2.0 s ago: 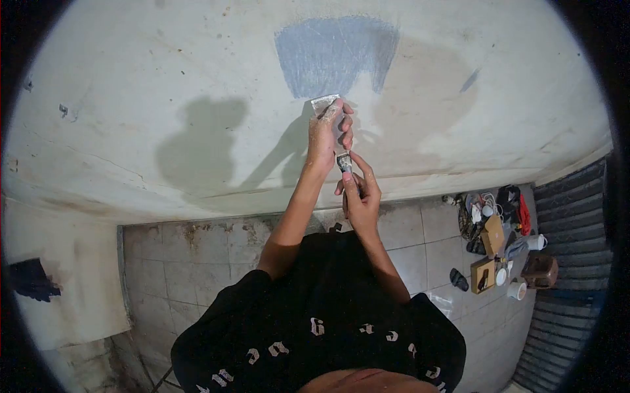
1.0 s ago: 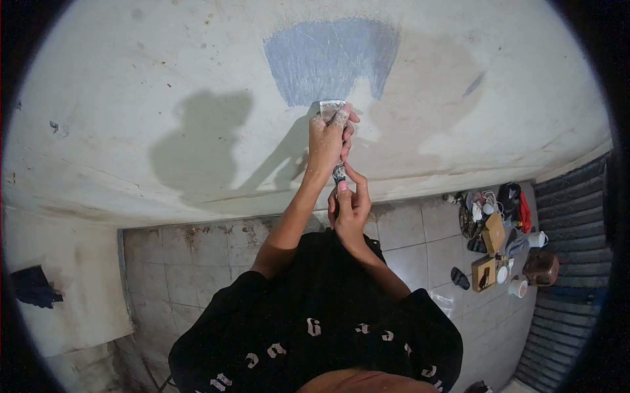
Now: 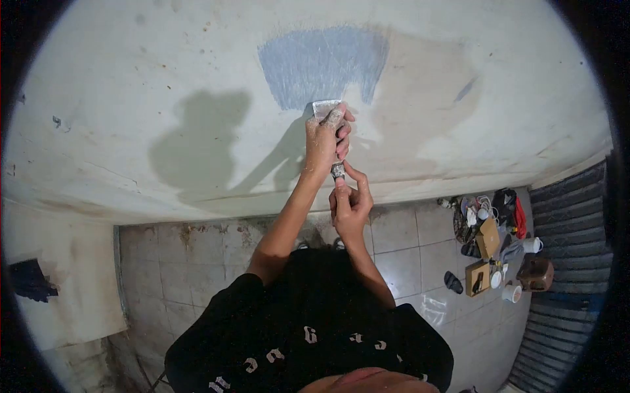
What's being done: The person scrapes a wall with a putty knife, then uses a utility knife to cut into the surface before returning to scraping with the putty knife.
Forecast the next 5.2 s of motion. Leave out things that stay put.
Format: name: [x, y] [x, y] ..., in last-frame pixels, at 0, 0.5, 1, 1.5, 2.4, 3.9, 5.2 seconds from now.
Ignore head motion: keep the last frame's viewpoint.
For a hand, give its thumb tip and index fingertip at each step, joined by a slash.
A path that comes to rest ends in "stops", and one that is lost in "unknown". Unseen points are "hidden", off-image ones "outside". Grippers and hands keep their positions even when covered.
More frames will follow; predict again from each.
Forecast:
left hand: [343, 105]/[350, 121] [344, 102]/[350, 117] [347, 101]/[352, 117] [345, 100]/[351, 117] [348, 90]/[355, 107] stops

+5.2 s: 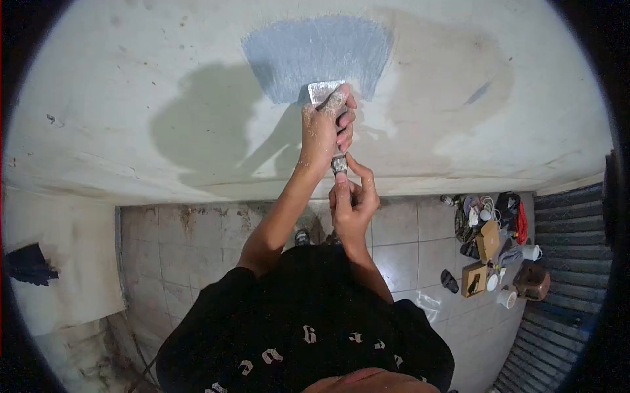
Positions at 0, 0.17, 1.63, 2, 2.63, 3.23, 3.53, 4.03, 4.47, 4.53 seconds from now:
metal putty knife with dark handle: [337, 146] [336, 149] [358, 129] [370, 238] [363, 264] [313, 247] [334, 225] [342, 193] [337, 157] [338, 158]
left hand: [347, 89]/[351, 109] [346, 86]/[350, 106] [364, 72]/[371, 91] [292, 239]/[288, 240] [271, 321]/[268, 320] [323, 241]/[315, 211] [329, 207]/[321, 190] [314, 163]/[333, 155] [328, 105]/[345, 106] [328, 105]/[345, 106]
right hand: [339, 178]/[345, 159] [340, 175]/[344, 158] [361, 160]/[365, 141] [369, 243]/[372, 241] [358, 271]/[358, 275] [324, 259]/[323, 255] [347, 238]/[346, 235] [353, 209]/[354, 195] [339, 186]/[345, 162] [339, 185]/[345, 162]

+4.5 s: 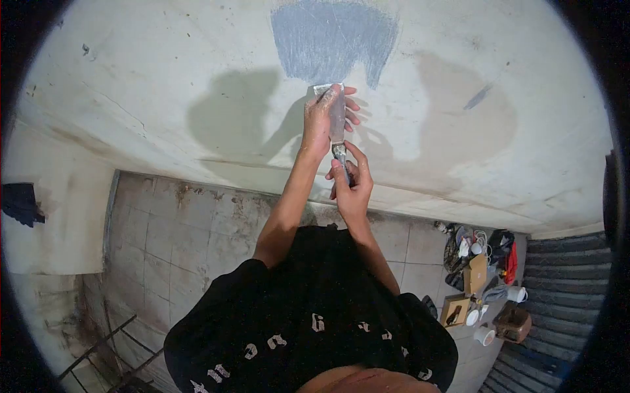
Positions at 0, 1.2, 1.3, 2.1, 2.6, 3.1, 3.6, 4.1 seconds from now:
metal putty knife with dark handle: [338, 137] [318, 137] [315, 138] [303, 135] [310, 136] stops
left hand: [336, 85]/[352, 92] [333, 93]/[341, 103] [332, 92]/[340, 103] [331, 91]/[333, 107] [334, 95]/[334, 111] [338, 89]/[340, 107] [332, 92]/[336, 109] [332, 93]/[335, 111]
right hand: [334, 163]/[343, 144] [312, 158]/[323, 144] [309, 157]/[319, 144] [296, 147]/[302, 140] [301, 149]/[307, 143] stops

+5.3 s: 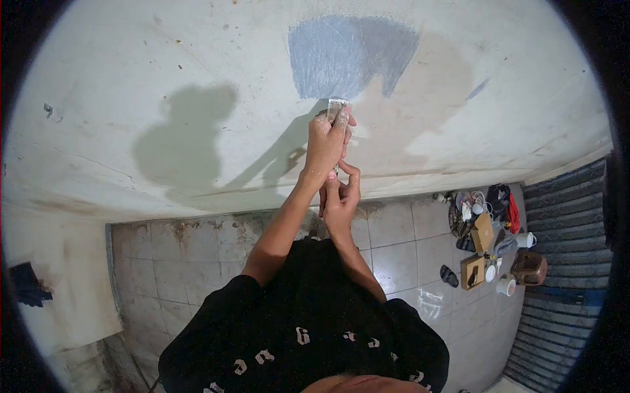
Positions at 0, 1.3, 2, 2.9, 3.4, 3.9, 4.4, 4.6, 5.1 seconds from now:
metal putty knife with dark handle: [334, 157] [337, 158] [345, 152] [356, 143] [346, 155] [351, 152] stops
left hand: [346, 109]/[351, 128] [347, 108]/[356, 127] [354, 103]/[361, 123] [366, 92]/[372, 114] [352, 107]/[361, 126] stops
right hand: [330, 174]/[335, 162] [337, 175]/[329, 173] [349, 168]/[338, 165] [358, 158]/[349, 154] [349, 171]/[348, 165] [354, 168]/[352, 157] stops

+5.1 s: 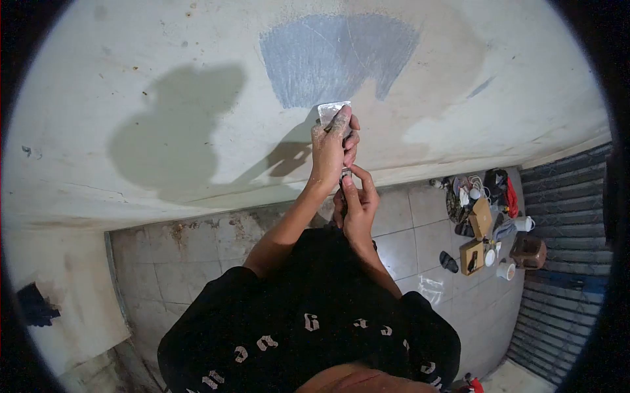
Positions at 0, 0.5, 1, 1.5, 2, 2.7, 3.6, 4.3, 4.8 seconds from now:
metal putty knife with dark handle: [344, 160] [350, 160] [342, 165] [392, 149] [420, 129] [415, 119] [421, 121] [424, 111] [423, 116]
left hand: [348, 105]/[357, 128] [355, 106]/[362, 126] [352, 113]/[359, 132] [363, 91]/[382, 94] [399, 44]/[436, 68] [422, 39]/[431, 65] [425, 36]/[429, 64] [422, 26]/[431, 56] [421, 30]/[429, 59]
right hand: [348, 176]/[346, 164] [352, 174]/[349, 162] [347, 182]/[335, 180] [395, 175]/[394, 149] [426, 160]/[425, 126] [420, 152]/[420, 119] [427, 153]/[422, 122] [432, 148]/[427, 115] [429, 151]/[425, 119]

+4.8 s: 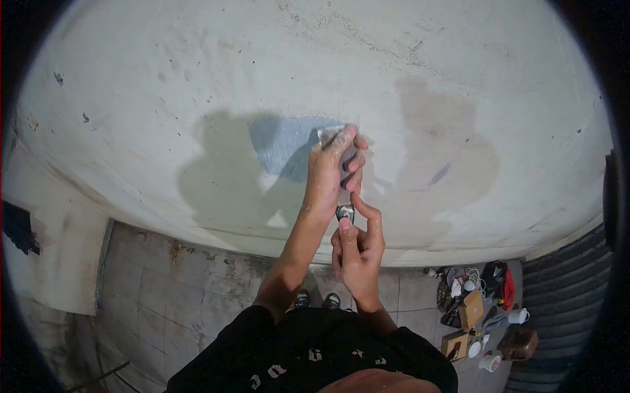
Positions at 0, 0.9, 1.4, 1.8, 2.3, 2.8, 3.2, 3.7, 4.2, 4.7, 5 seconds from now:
metal putty knife with dark handle: [344, 195] [345, 193] [348, 286] [357, 291] [302, 234] [298, 226] [295, 226] stops
left hand: [350, 127]/[360, 150] [352, 131]/[365, 153] [278, 295]/[279, 298] [259, 316]/[261, 318] [276, 212]/[293, 203] [301, 183]/[318, 188] [305, 185]/[319, 188] [307, 183]/[319, 192] stops
right hand: [344, 222]/[351, 198] [344, 219]/[352, 197] [349, 295]/[351, 289] [359, 298]/[360, 294] [305, 250]/[309, 235] [295, 243]/[306, 227] [290, 242]/[301, 228] [287, 242]/[298, 228] [280, 240]/[292, 228] stops

